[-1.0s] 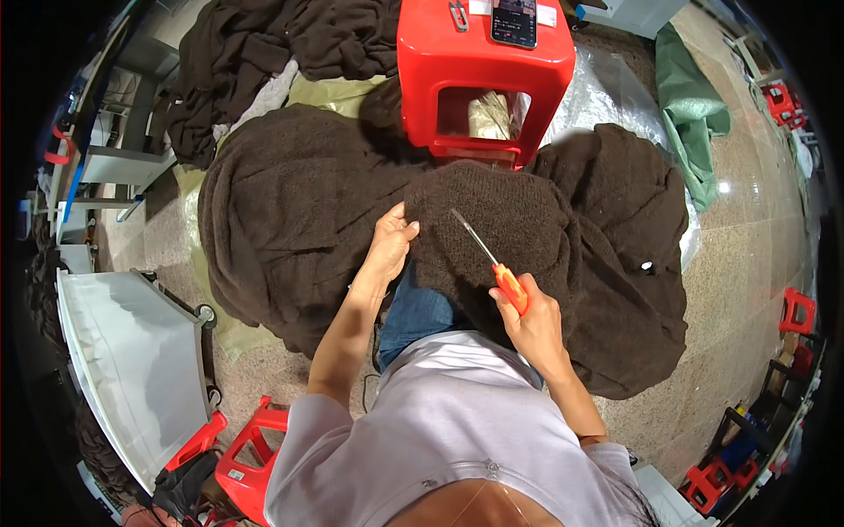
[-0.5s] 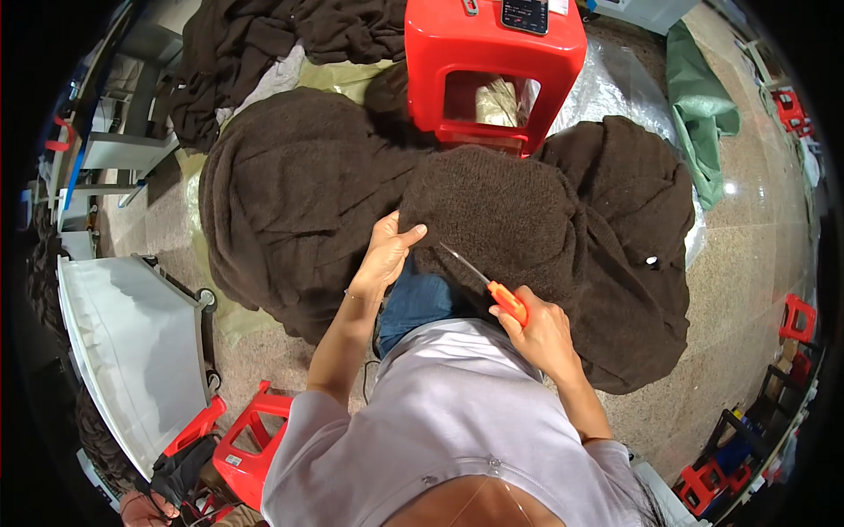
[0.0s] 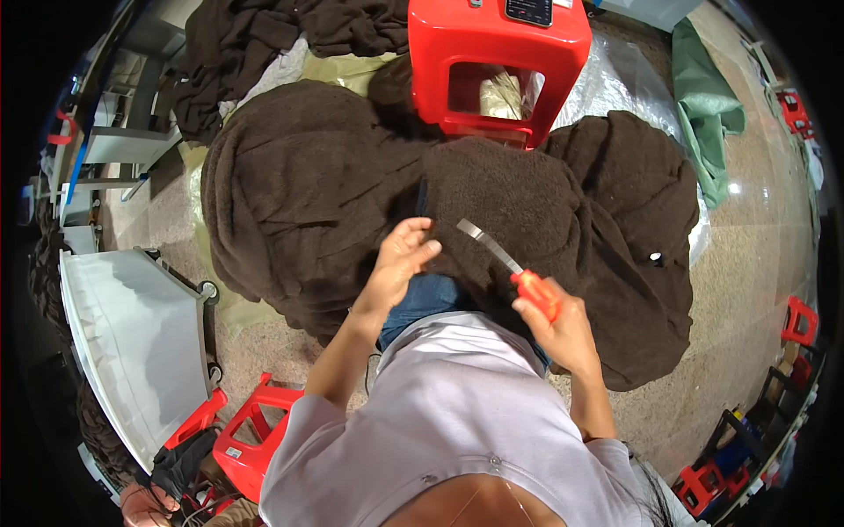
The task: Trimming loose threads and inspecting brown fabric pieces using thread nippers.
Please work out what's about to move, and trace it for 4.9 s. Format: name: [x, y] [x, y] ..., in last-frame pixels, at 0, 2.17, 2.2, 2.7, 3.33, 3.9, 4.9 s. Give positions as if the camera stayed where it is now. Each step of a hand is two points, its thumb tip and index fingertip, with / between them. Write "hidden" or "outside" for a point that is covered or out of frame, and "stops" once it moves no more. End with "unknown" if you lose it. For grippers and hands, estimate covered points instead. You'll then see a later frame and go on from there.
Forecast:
orange air blow gun: [533, 291] [543, 308] [539, 311] [504, 289] [505, 285] [487, 285] [524, 299]
brown knit cardigan: [501, 217] [493, 202] [493, 201] [490, 203] stops
left hand: [437, 244]/[434, 223] [403, 180]/[399, 174] [401, 176]/[399, 173] [405, 173]/[403, 171] [395, 176]/[397, 169] [367, 175]/[383, 178] [410, 205]/[426, 206]
right hand: [520, 301]/[530, 292] [537, 310]/[547, 291] [531, 312]/[542, 293] [492, 300]/[507, 280] [489, 292]/[504, 275] [476, 294]/[489, 278] [506, 306]/[519, 294]

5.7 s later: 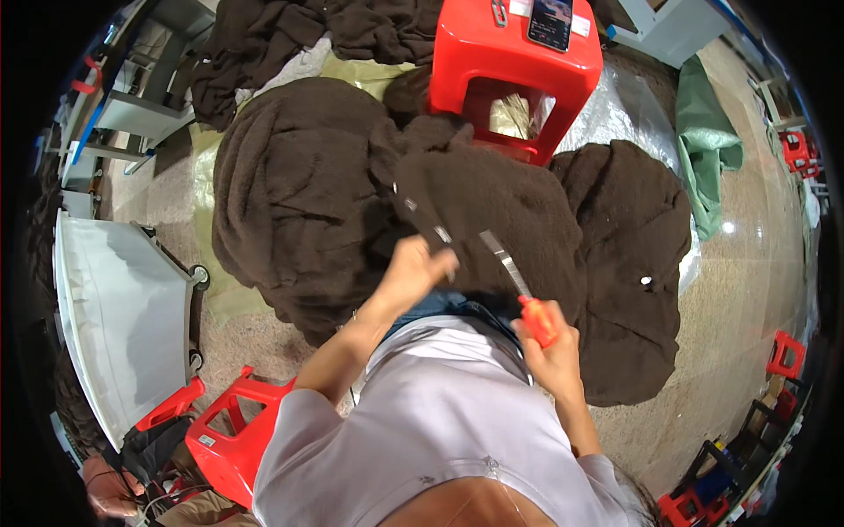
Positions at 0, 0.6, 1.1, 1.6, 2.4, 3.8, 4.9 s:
orange air blow gun: [535, 318] [566, 296] [645, 287] [586, 271] [592, 375] [481, 275] [462, 295]
brown knit cardigan: [485, 217] [479, 230] [294, 127] [293, 160] stops
brown knit cardigan: [629, 261] [629, 261] [629, 261] [629, 261] [635, 279] [479, 208] [467, 221]
left hand: [452, 268]/[448, 268] [409, 193]/[417, 205] [87, 201]/[87, 193] [244, 268]/[250, 272] [645, 251]/[647, 265] [392, 189]/[393, 171] [370, 204]/[374, 191]
right hand: [518, 324]/[529, 315] [546, 292]/[557, 292] [629, 275]/[647, 269] [576, 283]/[595, 266] [572, 369]/[588, 363] [463, 279]/[482, 273] [450, 302]/[471, 295]

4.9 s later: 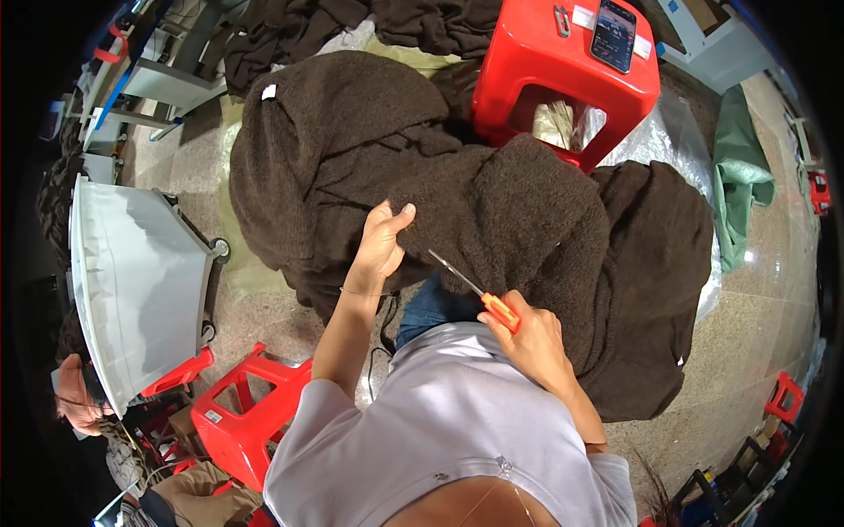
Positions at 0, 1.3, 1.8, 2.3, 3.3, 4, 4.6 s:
orange air blow gun: [498, 310] [518, 312] [610, 297] [645, 305] [625, 292] [586, 265] [527, 317]
brown knit cardigan: [508, 231] [513, 233] [516, 236] [435, 162] [525, 216] [515, 210] [517, 226]
left hand: [414, 204]/[419, 190] [418, 228]/[424, 215] [474, 274]/[465, 251] [130, 86]/[135, 76] [447, 177]/[448, 175] [468, 187]/[468, 186] [456, 185]/[455, 186]
right hand: [486, 315]/[507, 310] [506, 322]/[525, 316] [595, 289]/[599, 290] [632, 294]/[638, 293] [604, 290]/[628, 271] [578, 259]/[564, 256] [515, 320]/[530, 308]

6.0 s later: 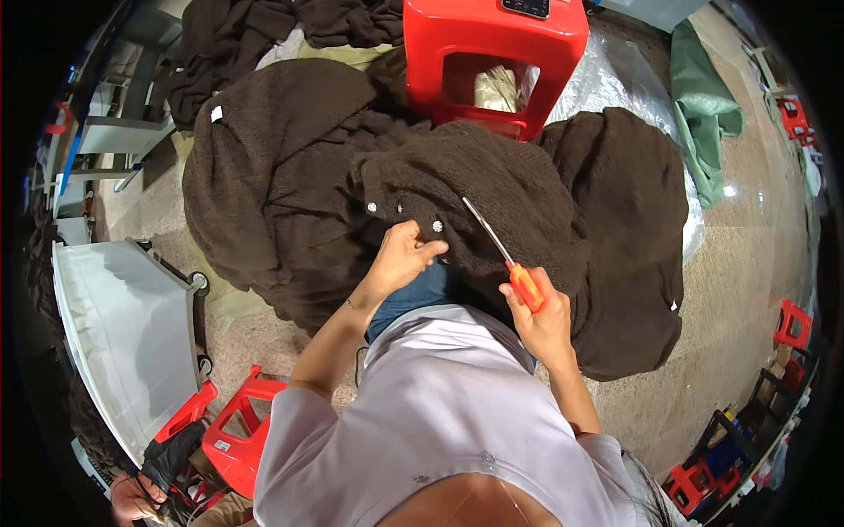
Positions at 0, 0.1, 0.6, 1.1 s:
orange air blow gun: [525, 285] [531, 292] [514, 308] [679, 267]
brown knit cardigan: [475, 198] [476, 198] [495, 207] [494, 210]
left hand: [444, 232]/[436, 233] [437, 220]/[430, 225] [418, 208]/[419, 214] [399, 210]/[402, 228]
right hand: [503, 288]/[519, 283] [509, 294]/[525, 288] [508, 312]/[524, 303] [667, 266]/[695, 262]

